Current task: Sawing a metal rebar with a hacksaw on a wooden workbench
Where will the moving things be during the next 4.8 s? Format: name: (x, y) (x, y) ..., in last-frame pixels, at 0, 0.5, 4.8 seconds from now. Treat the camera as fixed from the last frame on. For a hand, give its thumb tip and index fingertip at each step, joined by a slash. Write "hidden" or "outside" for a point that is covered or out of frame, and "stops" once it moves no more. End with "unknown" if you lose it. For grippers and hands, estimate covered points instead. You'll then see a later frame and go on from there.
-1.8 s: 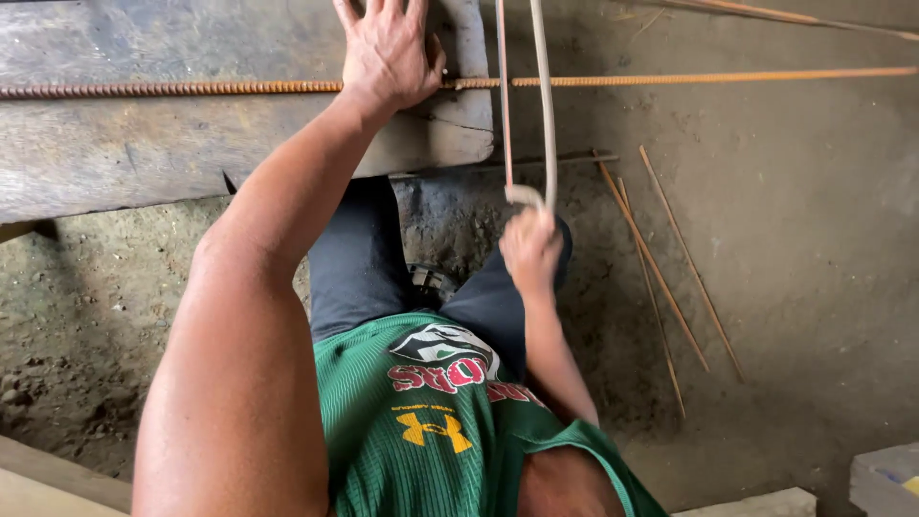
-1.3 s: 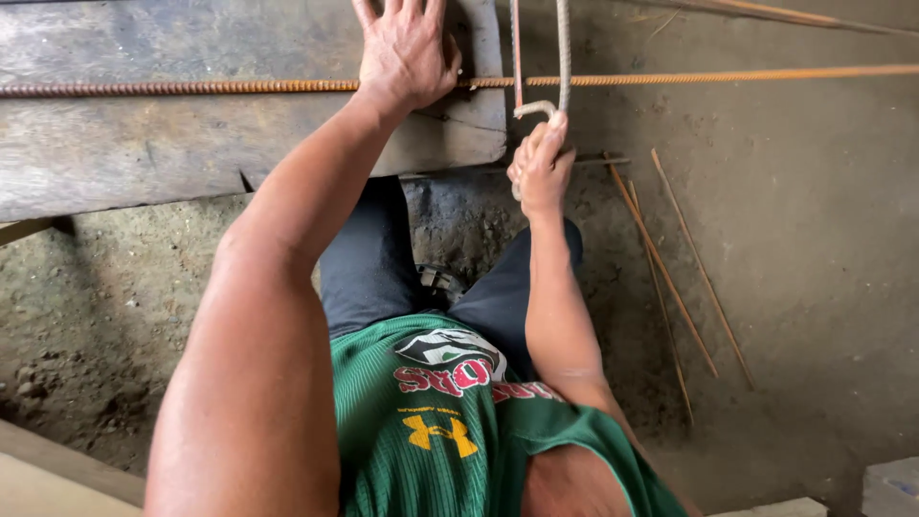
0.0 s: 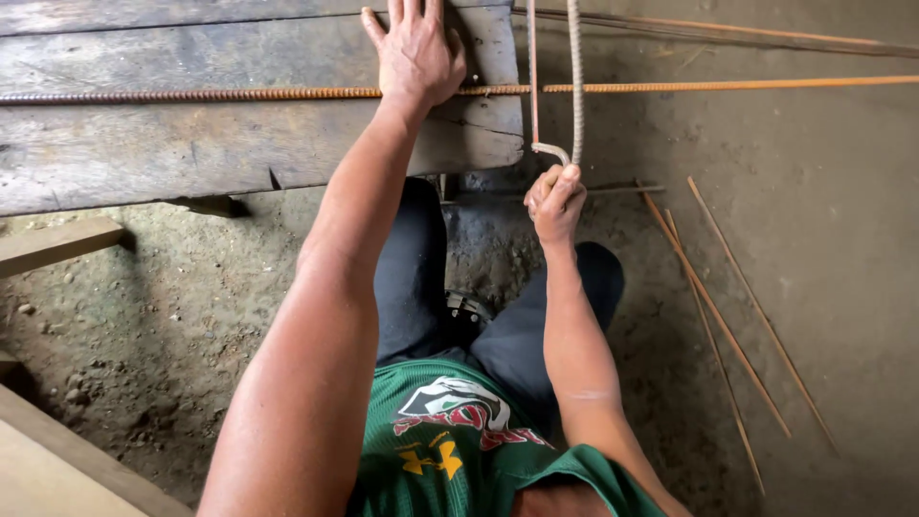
hacksaw with bent rebar frame: (556, 78) (554, 94) (564, 143)
left hand: (455, 38)/outside (451, 31)/(434, 43) (449, 46)/(441, 9)
right hand: (567, 170)/(550, 202) (562, 179)/(532, 201) (576, 262)/(547, 254)

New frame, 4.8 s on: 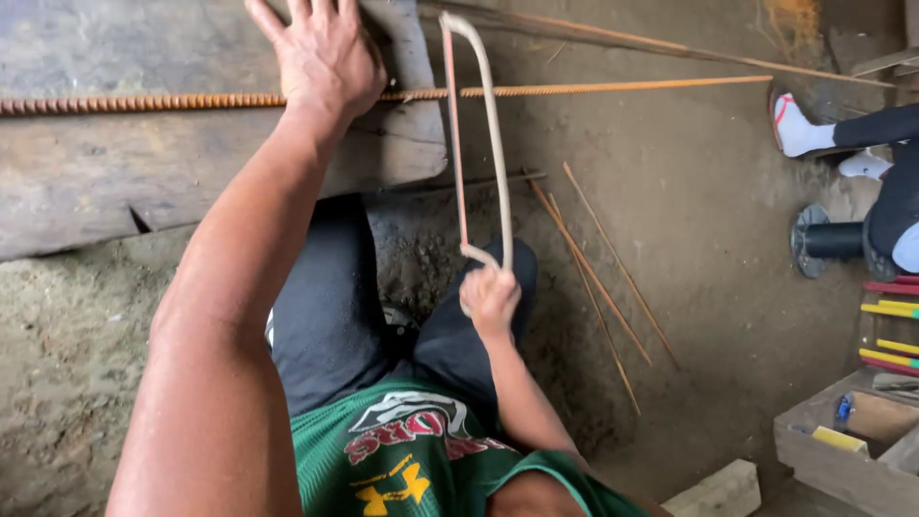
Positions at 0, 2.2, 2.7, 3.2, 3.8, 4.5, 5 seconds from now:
hacksaw with bent rebar frame: (478, 146) (468, 56) (466, 97) (475, 139) (465, 140) (452, 132) (458, 134)
left hand: (361, 48)/(345, 3) (363, 50)/(327, 1) (361, 48)/(338, 12) (362, 53)/(337, 20) (360, 51)/(333, 14) stops
right hand: (503, 263)/(473, 258) (479, 189)/(483, 168) (493, 199)/(480, 211) (505, 253)/(482, 286) (500, 252)/(476, 283) (476, 254)/(465, 275) (466, 255)/(465, 280)

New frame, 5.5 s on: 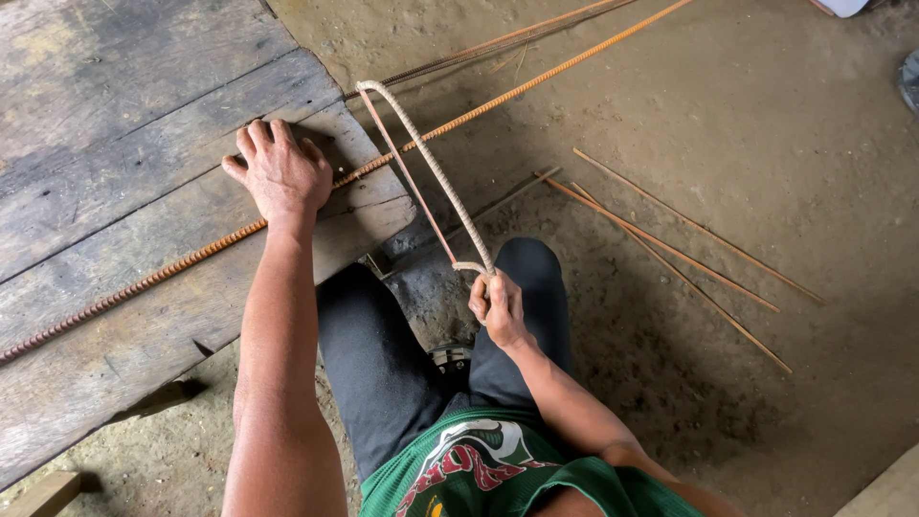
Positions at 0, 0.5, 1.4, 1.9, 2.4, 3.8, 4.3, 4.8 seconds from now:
hacksaw with bent rebar frame: (427, 178) (428, 182) (433, 183) (429, 178) (422, 160) (385, 106) (383, 99) (453, 194)
right hand: (495, 275)/(477, 309) (495, 288)/(465, 287) (502, 285)/(478, 303) (501, 283)/(497, 306) (476, 268)/(484, 257) (452, 227)/(454, 204) (464, 209)/(460, 230) (521, 288)/(515, 318)

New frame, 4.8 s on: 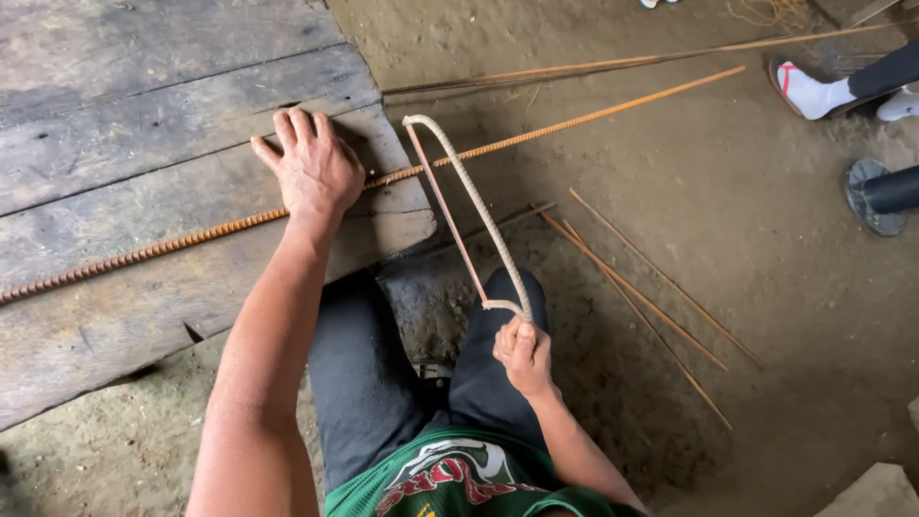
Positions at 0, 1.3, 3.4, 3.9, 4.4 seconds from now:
hacksaw with bent rebar frame: (470, 218) (480, 232) (440, 149) (424, 100) (470, 223)
right hand: (522, 321)/(511, 349) (522, 336)/(521, 357) (481, 271)/(480, 261) (480, 215)/(467, 201) (516, 330)/(507, 335)

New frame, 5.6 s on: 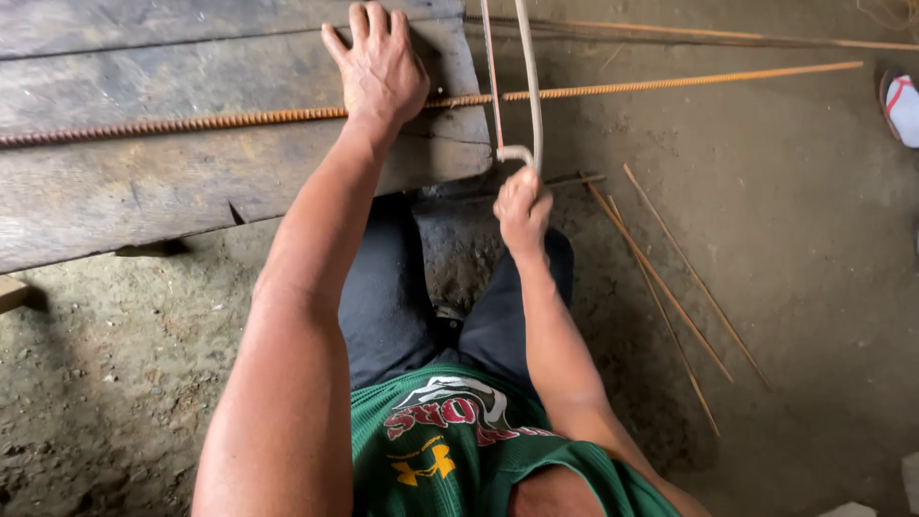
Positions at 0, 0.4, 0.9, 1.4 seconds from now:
hacksaw with bent rebar frame: (513, 75) (517, 110) (517, 46) (514, 35)
right hand: (520, 190)/(526, 174) (544, 235)/(530, 238) (525, 172)/(517, 190) (525, 165)/(505, 196)

